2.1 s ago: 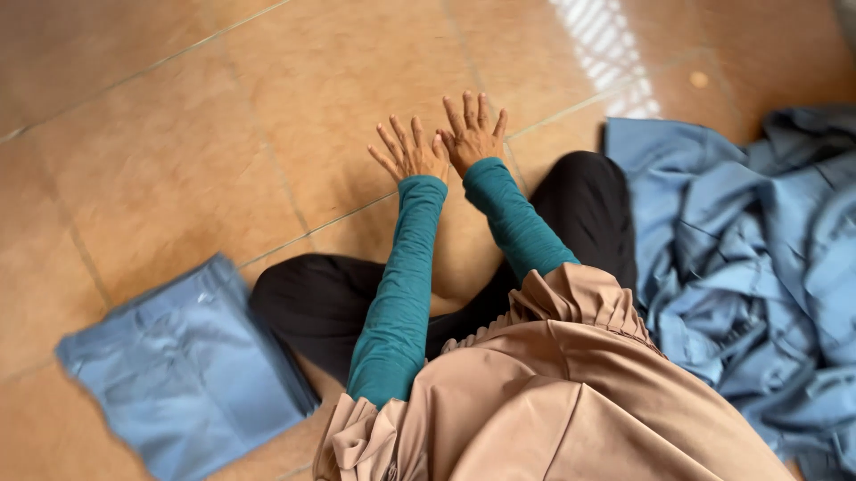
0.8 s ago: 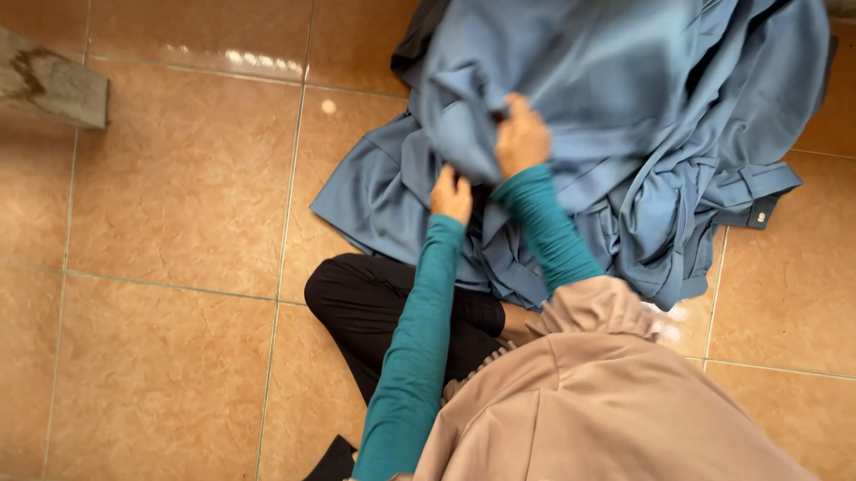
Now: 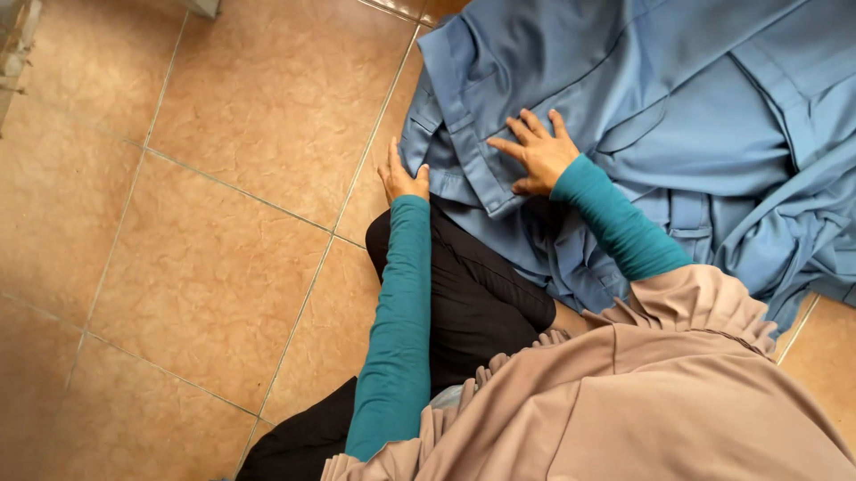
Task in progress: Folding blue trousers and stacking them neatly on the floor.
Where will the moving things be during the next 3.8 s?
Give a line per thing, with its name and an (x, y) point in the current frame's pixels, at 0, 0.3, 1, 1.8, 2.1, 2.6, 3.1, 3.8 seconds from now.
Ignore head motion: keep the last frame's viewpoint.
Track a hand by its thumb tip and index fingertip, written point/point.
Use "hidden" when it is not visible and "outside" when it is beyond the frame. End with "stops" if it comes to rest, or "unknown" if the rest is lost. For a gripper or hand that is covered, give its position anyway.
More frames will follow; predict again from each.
blue trousers: (602, 73) (579, 77) (531, 41) (455, 82) (472, 93) (390, 165) (325, 226) (301, 302)
left hand: (428, 170)/(394, 138) (411, 164)/(400, 148) (431, 163)/(389, 141) (296, 221)/(303, 222) (347, 205)/(333, 212) (287, 308)/(289, 321) (303, 333)/(327, 316) (290, 373)/(322, 365)
right hand: (518, 191)/(495, 144) (515, 220)/(483, 181) (497, 37)/(494, 38) (323, 208)/(299, 176) (363, 230)/(343, 198) (358, 259)/(325, 258) (365, 267)/(341, 268) (360, 275)/(345, 277)

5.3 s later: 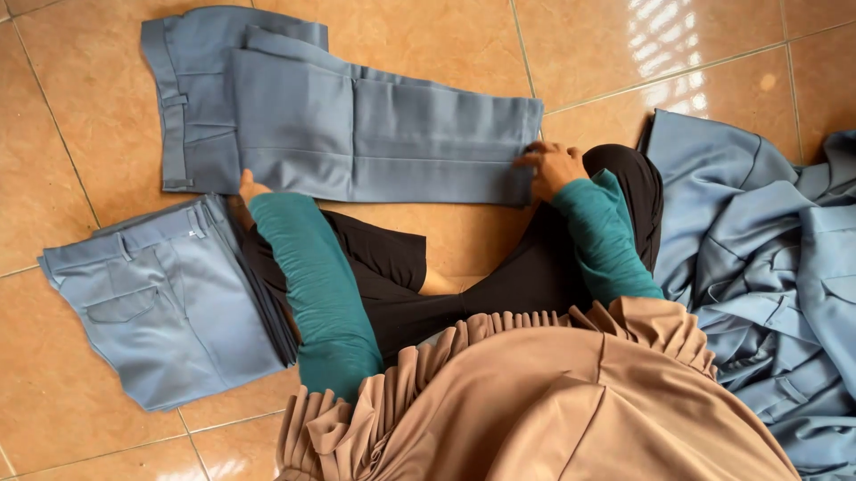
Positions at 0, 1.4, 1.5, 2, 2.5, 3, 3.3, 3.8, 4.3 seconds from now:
blue trousers: (350, 131) (350, 121) (361, 122) (331, 115) (354, 112) (437, 103) (477, 85) (396, 75) (395, 73)
left hand: (241, 163)/(249, 188) (349, 55)/(347, 54) (357, 51)/(355, 50) (363, 80)/(357, 44) (379, 129)/(374, 109) (502, 120)/(503, 94) (574, 109)/(580, 78) (399, 83)/(432, 81) (422, 111)/(400, 80)
right hand: (538, 176)/(521, 163) (530, 137)/(528, 131) (530, 136)/(528, 129) (524, 152)/(549, 132) (532, 124)/(548, 115) (723, 41)/outside (804, 0)/outside (467, 66)/outside (496, 67)/(498, 42)

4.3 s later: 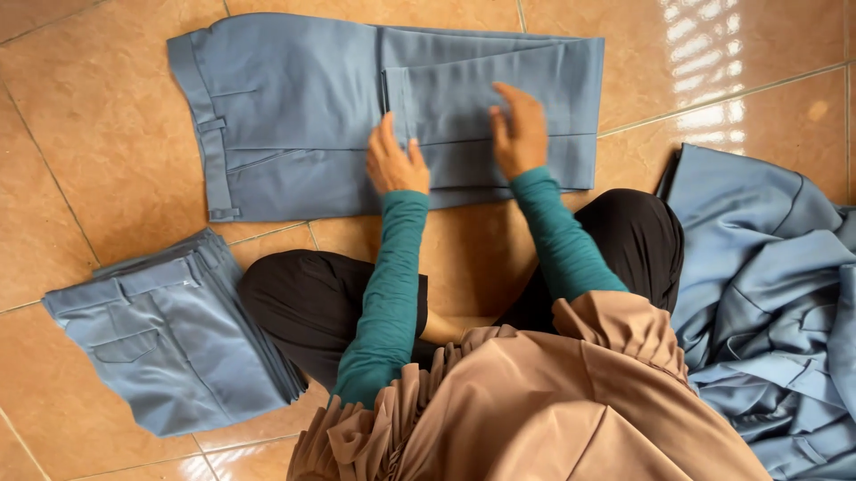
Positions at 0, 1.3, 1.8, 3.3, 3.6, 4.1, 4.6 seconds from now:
blue trousers: (388, 114) (410, 109) (422, 118) (457, 138) (452, 129) (452, 130) (469, 129)
left hand: (417, 146)/(394, 117) (455, 161)/(435, 134) (472, 186)/(444, 149) (392, 180)/(362, 172) (383, 182)/(364, 174) (426, 171)/(407, 149) (415, 179)/(369, 166)
right hand: (491, 113)/(494, 88) (604, 102)/(637, 68) (619, 155)/(622, 139) (545, 159)/(529, 139) (530, 182)/(512, 143) (494, 166)/(503, 138) (455, 145)/(456, 112)

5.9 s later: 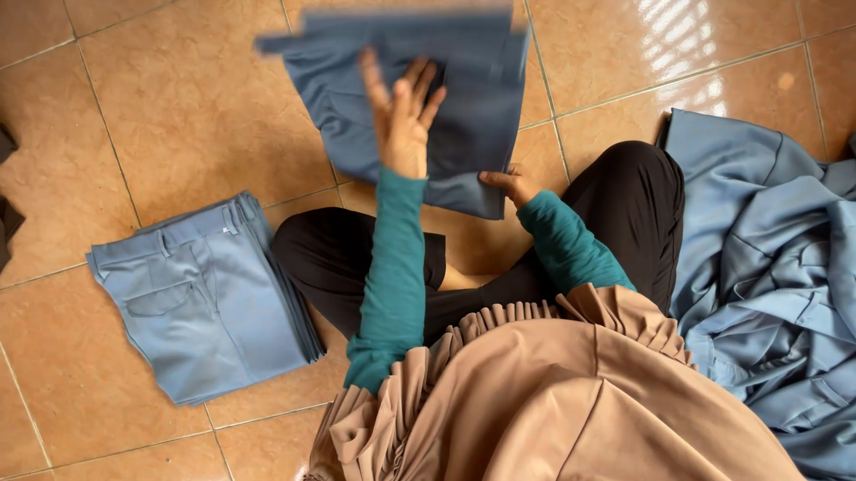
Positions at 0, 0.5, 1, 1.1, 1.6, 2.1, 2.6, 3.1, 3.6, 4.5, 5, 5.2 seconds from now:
blue trousers: (421, 107) (429, 111) (446, 109) (445, 111) (440, 110) (439, 112) (437, 110) (447, 107) (446, 108) (468, 98) (362, 124) (259, 210)
left hand: (400, 88)/(367, 72) (355, 179)/(352, 161) (372, 174)/(371, 174) (367, 166)/(369, 168) (373, 179)/(374, 180) (365, 186)/(362, 178) (373, 148)/(349, 141) (406, 127)/(387, 106) (428, 107)/(415, 82) (403, 133)/(388, 140) (259, 163)/(244, 167) (154, 255)/(138, 278)
right hand: (483, 176)/(481, 173) (515, 162)/(520, 148) (532, 155)/(537, 154) (533, 163)/(537, 161) (531, 170)/(534, 168) (537, 168)/(540, 166) (526, 135)/(540, 118) (480, 130)/(490, 97) (472, 103)/(482, 70) (505, 90)/(525, 81) (371, 133)/(379, 115) (266, 219)/(268, 204)

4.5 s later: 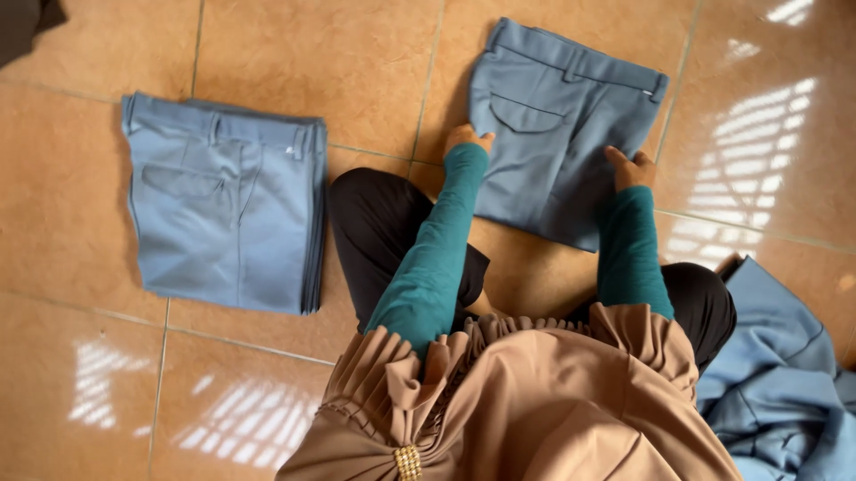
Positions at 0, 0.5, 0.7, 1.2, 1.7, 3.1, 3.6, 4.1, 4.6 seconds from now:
blue trousers: (559, 134) (472, 106) (330, 132) (253, 205) (246, 207) (235, 196) stops
left hand: (492, 133)/(472, 132) (368, 91)/(347, 86) (217, 122)/(185, 136) (182, 229)/(169, 239) (173, 227)/(123, 230) (273, 144)/(243, 122) (280, 144)/(251, 122) (404, 121)/(389, 88) (541, 132)/(536, 102)
right hand: (605, 146)/(623, 147) (497, 123)/(510, 111) (357, 149)/(365, 136) (277, 234)/(295, 220) (297, 216)/(310, 191) (283, 154)/(278, 123) (291, 150)/(286, 119) (411, 127)/(423, 99) (545, 141)/(566, 119)

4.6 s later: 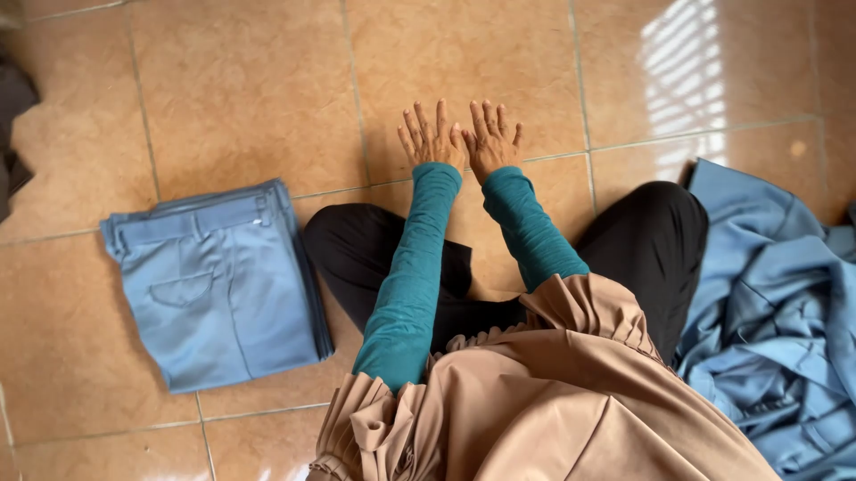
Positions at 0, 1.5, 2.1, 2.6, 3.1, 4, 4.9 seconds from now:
blue trousers: hidden (841, 371) (848, 389) outside outside (806, 243) (592, 117)
left hand: (457, 126)/(441, 101) (721, 236)/(699, 212) (660, 202)/(670, 193) (693, 214)/(732, 219) (681, 156)/(798, 131) (741, 63)/(752, 56) (377, 102)/(387, 93)
right hand: (465, 132)/(475, 104) (697, 265)/(722, 262) (837, 253)/outside (823, 235)/(825, 227) (814, 207)/(790, 199) outside (543, 138)/(541, 136)

